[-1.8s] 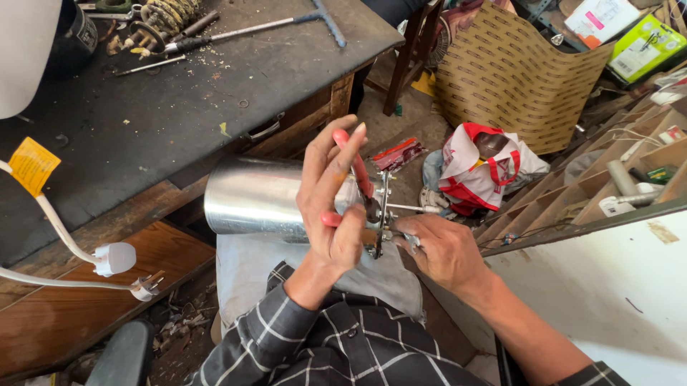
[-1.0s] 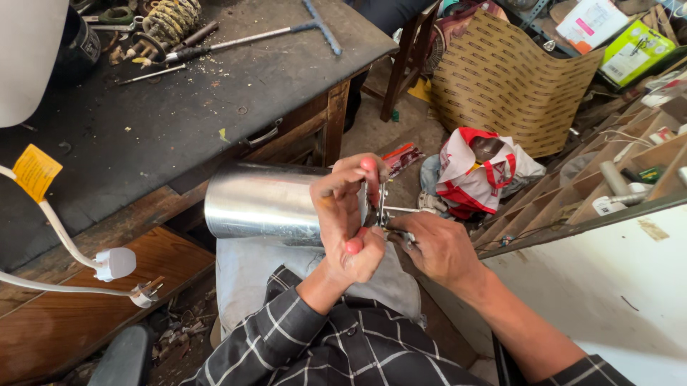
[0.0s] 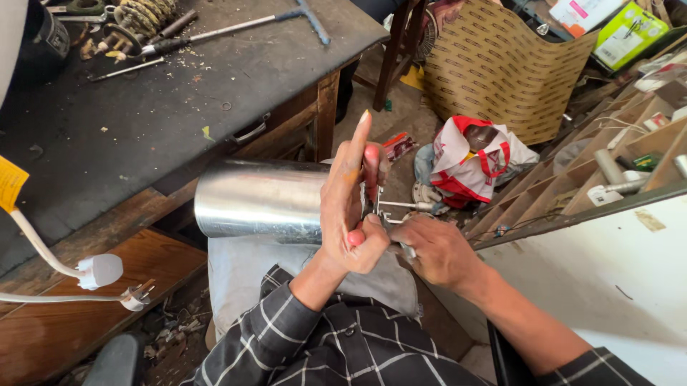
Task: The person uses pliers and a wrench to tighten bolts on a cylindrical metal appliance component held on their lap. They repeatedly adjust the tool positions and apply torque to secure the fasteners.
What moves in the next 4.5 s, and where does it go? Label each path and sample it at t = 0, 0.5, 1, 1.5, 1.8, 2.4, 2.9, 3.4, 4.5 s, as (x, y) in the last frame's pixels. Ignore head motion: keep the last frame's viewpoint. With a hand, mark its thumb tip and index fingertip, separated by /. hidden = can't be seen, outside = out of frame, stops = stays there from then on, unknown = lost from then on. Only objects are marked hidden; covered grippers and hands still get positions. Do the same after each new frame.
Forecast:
red-handled pliers: (368, 197) (376, 198) (373, 193) (369, 187) (369, 183) (371, 182) (365, 179) (368, 175) (357, 185)
small steel wrench: (401, 243) (398, 185) (401, 233) (401, 183) (401, 231) (402, 191) (408, 188) (400, 241) (432, 180)
left hand: (372, 224)/(361, 126) (378, 224)/(368, 124) (377, 218)/(365, 117) (376, 206)/(358, 102) (375, 208)/(359, 105) (379, 208)/(363, 105) (371, 197)/(349, 99) (376, 198)/(354, 96) (364, 199)/(330, 101)
right hand: (404, 251)/(397, 234) (402, 170)/(398, 185) (396, 237)/(401, 227) (410, 167)/(405, 177) (400, 239)/(397, 223) (398, 199)/(397, 192) (409, 185)/(407, 183) (402, 238)/(391, 222) (423, 183)/(412, 179)

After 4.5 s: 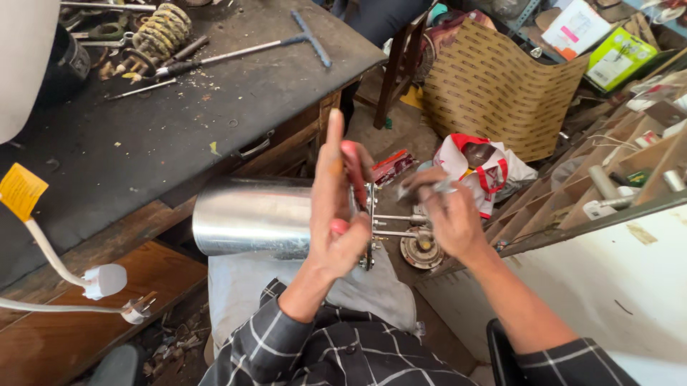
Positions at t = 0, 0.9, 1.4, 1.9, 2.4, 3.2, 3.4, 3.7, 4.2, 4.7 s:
red-handled pliers: (354, 193) (297, 166) (305, 163) (318, 153) (335, 143) (357, 145) (360, 146) (365, 147) stops
small steel wrench: (427, 189) (423, 203) (421, 187) (423, 197) (424, 203) (442, 192) (442, 221) (430, 217) (396, 242) (391, 245)
steel cylindrical tank with bolted flange: (283, 219) (281, 216) (275, 230) (275, 222) stops
left hand: (361, 206)/(328, 115) (274, 152)/(232, 83) (282, 155)/(242, 90) (309, 148)/(253, 73) (331, 152)/(280, 63) (368, 161)/(337, 77) (375, 162)/(354, 79) (380, 161)/(360, 82) (387, 159)/(367, 75) (387, 161)/(369, 76)
right hand: (418, 191)/(408, 188) (403, 204)/(406, 215) (396, 195)/(399, 200) (396, 199)/(398, 201) (400, 206)/(402, 206) (429, 184)/(434, 178) (432, 201)/(437, 205) (424, 217)/(419, 223) (413, 260)/(394, 240) (403, 261)/(387, 245)

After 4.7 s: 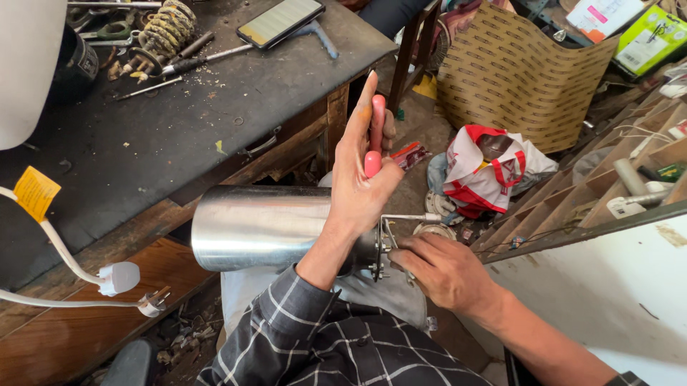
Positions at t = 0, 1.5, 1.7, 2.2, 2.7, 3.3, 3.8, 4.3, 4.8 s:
red-handled pliers: (375, 148) (378, 145) (378, 144) (377, 145) (380, 148) (378, 138) (380, 134) stops
small steel wrench: (398, 252) (401, 246) (396, 247) (387, 252) (396, 219) (422, 232) (392, 248) (387, 250) (384, 254)
left hand: (393, 167)/(374, 76) (394, 159)/(380, 74) (393, 161)/(379, 77) (393, 161)/(379, 78) (394, 163)/(385, 79) (393, 154)/(379, 71) (395, 149)/(380, 68) stops
right hand: (411, 269)/(394, 252) (408, 262)/(396, 244) (406, 265)/(391, 247) (397, 265)/(381, 248) (390, 228)/(393, 215) (415, 235)/(413, 227) (399, 265)/(388, 254) (394, 271)/(383, 258) (390, 277)/(381, 256)

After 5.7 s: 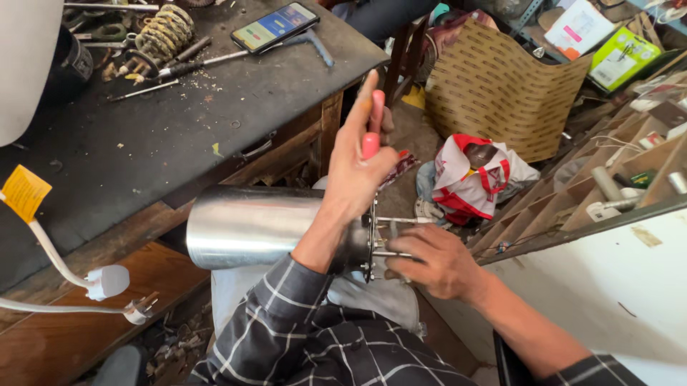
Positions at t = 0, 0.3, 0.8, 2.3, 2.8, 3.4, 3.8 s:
red-handled pliers: (372, 137) (325, 150) (325, 179) (373, 167) (372, 164) (380, 167) (381, 169)
small steel wrench: (395, 247) (418, 218) (422, 215) (387, 262) (387, 261) (385, 265) (387, 270)
left hand: (385, 155)/(370, 75) (323, 138)/(300, 69) (319, 179)/(297, 94) (389, 181)/(372, 98) (388, 179)/(369, 90) (391, 186)/(382, 96) (392, 188)/(377, 95)
right hand: (405, 266)/(395, 254) (426, 238)/(405, 217) (425, 242)/(406, 222) (392, 285)/(383, 270) (393, 284)/(386, 271) (394, 276)/(381, 259) (393, 280)/(385, 266)

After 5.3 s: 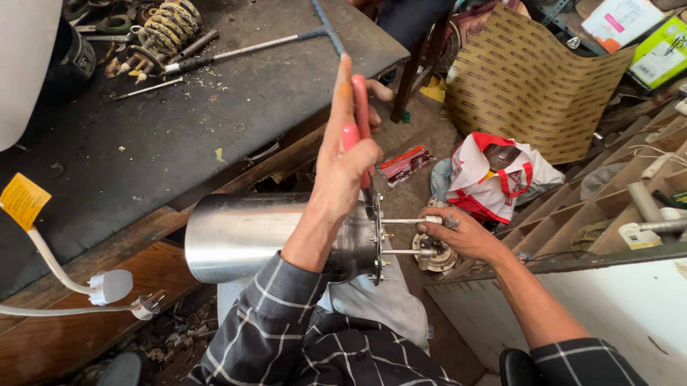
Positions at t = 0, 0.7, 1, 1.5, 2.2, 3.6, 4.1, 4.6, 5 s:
red-handled pliers: (361, 139) (390, 147) (392, 148) (391, 152) (394, 151) (383, 142) (391, 143) (390, 136) (385, 133)
small steel wrench: (448, 222) (472, 204) (423, 231) (416, 228) (408, 224) (410, 232) (397, 247) (401, 199) (406, 178)
left hand: (374, 154)/(347, 57) (409, 163)/(395, 63) (407, 170)/(398, 72) (405, 170)/(393, 75) (408, 170)/(396, 73) (399, 163)/(387, 68) (405, 164)/(398, 69) (401, 155)/(398, 64) (396, 151)/(387, 61)
right hand: (421, 228)/(421, 229) (451, 207)/(453, 200) (407, 242)/(419, 227) (400, 235)/(412, 223) (402, 231)/(408, 217) (406, 238)/(408, 226) (406, 256)/(396, 240) (393, 208)/(396, 196) (398, 181)/(399, 175)

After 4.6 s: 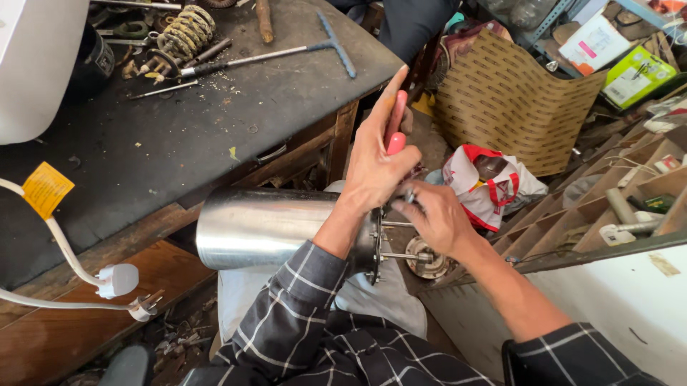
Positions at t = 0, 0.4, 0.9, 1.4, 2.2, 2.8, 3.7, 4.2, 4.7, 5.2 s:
red-handled pliers: (396, 136) (392, 134) (345, 134) (348, 137) (362, 136) (367, 135) (368, 135) (368, 134) (370, 128) (372, 130)
small steel wrench: (404, 197) (408, 178) (414, 195) (418, 209) (446, 176) (424, 204) (393, 206) (428, 179) (394, 231) (392, 239)
left hand: (406, 153)/(404, 72) (402, 150)/(394, 69) (359, 146)/(334, 58) (360, 152)/(334, 63) (379, 151)/(356, 64) (379, 151)/(361, 64) (379, 150)/(363, 65) (382, 151)/(365, 68) (383, 145)/(366, 65) (387, 146)/(370, 68)
right hand: (396, 206)/(398, 194) (401, 181)/(401, 176) (423, 208)/(425, 225) (404, 217)/(406, 218) (435, 173)/(432, 176) (414, 204)/(412, 202) (388, 215)/(394, 200) (424, 182)/(420, 185) (403, 249)/(394, 237) (405, 256)/(389, 244)

